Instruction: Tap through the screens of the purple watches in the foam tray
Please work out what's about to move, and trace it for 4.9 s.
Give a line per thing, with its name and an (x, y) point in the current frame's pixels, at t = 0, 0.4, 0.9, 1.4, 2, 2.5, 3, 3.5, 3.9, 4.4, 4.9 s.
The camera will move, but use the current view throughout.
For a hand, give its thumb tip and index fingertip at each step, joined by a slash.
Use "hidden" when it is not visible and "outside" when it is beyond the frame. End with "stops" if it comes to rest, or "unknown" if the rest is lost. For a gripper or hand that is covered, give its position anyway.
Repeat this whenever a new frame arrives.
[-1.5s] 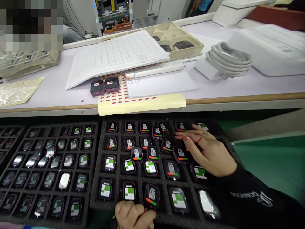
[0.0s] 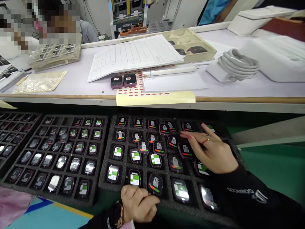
purple smartwatch: (159, 147) (159, 147) hidden hidden hidden hidden hidden (158, 146) (162, 147) (166, 148) (166, 148)
left hand: (148, 196)/(156, 197) (149, 198)/(157, 200) outside unknown
right hand: (188, 138)/(181, 136) (157, 154)/(149, 139) (142, 153)/(138, 141) (131, 153)/(122, 133) (134, 151)/(128, 129) (145, 158)/(137, 138) (141, 160)/(140, 136) (159, 149)/(160, 128) (162, 151)/(159, 131) (173, 157)/(174, 137) (163, 154)/(168, 134)

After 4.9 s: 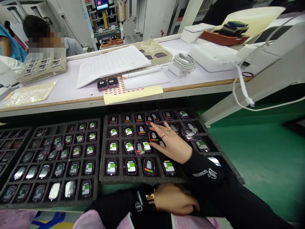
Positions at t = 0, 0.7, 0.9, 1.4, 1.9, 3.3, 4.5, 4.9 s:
purple smartwatch: (153, 135) (152, 105) stops
left hand: (194, 209)/(198, 209) (194, 208)/(197, 208) (194, 208)/(196, 208) (191, 204)/(195, 206) (190, 204)/(195, 207) (191, 205)/(195, 207) (189, 204)/(194, 207) (189, 203)/(195, 207)
right hand: (151, 140)/(150, 121) (150, 140)/(149, 121) (161, 137)/(161, 119) (167, 137)/(167, 118) (169, 137)/(168, 119) (162, 142)/(161, 127) (165, 116)/(161, 104) (183, 144)/(178, 133)

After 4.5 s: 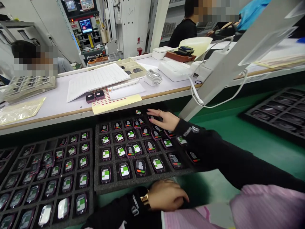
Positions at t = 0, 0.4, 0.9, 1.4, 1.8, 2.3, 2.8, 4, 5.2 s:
purple smartwatch: (155, 134) (155, 134) (155, 132) (147, 110) stops
right hand: (150, 120)/(145, 110) (167, 143)/(160, 133) (153, 136)/(149, 124) (149, 112)/(148, 105) (169, 135)/(167, 118) (176, 135)/(176, 119) (186, 128)/(176, 120) (168, 130)/(157, 127) (159, 119)/(151, 116)

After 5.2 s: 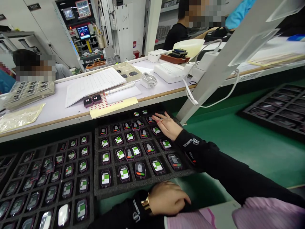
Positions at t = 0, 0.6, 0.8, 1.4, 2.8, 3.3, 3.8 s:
purple smartwatch: (129, 153) (129, 153) (129, 153) (129, 153) (129, 153) (129, 154) (125, 148)
right hand: (157, 121)/(149, 118) (155, 123)/(148, 122) (149, 125)/(142, 124) (152, 121)/(145, 120) (133, 141)/(123, 136) (129, 159)/(120, 146) (133, 144)/(127, 132)

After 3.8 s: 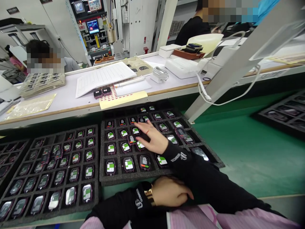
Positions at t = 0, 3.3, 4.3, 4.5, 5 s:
right hand: (139, 137)/(134, 125) (154, 146)/(145, 144) (153, 146)/(146, 145) (161, 151)/(153, 148) (214, 150)/(208, 144)

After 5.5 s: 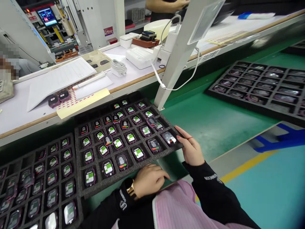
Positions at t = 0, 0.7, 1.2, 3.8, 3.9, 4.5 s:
left hand: (161, 176)/(168, 179) (160, 175)/(168, 180) (162, 176)/(168, 180) (167, 184)/(165, 174) (167, 184)/(165, 174) (166, 182)/(170, 180)
right hand: (175, 135)/(173, 126) (171, 137)/(173, 126) (171, 137)/(174, 125) (125, 159)/(112, 150) (123, 158)/(110, 148) (109, 150)/(100, 136)

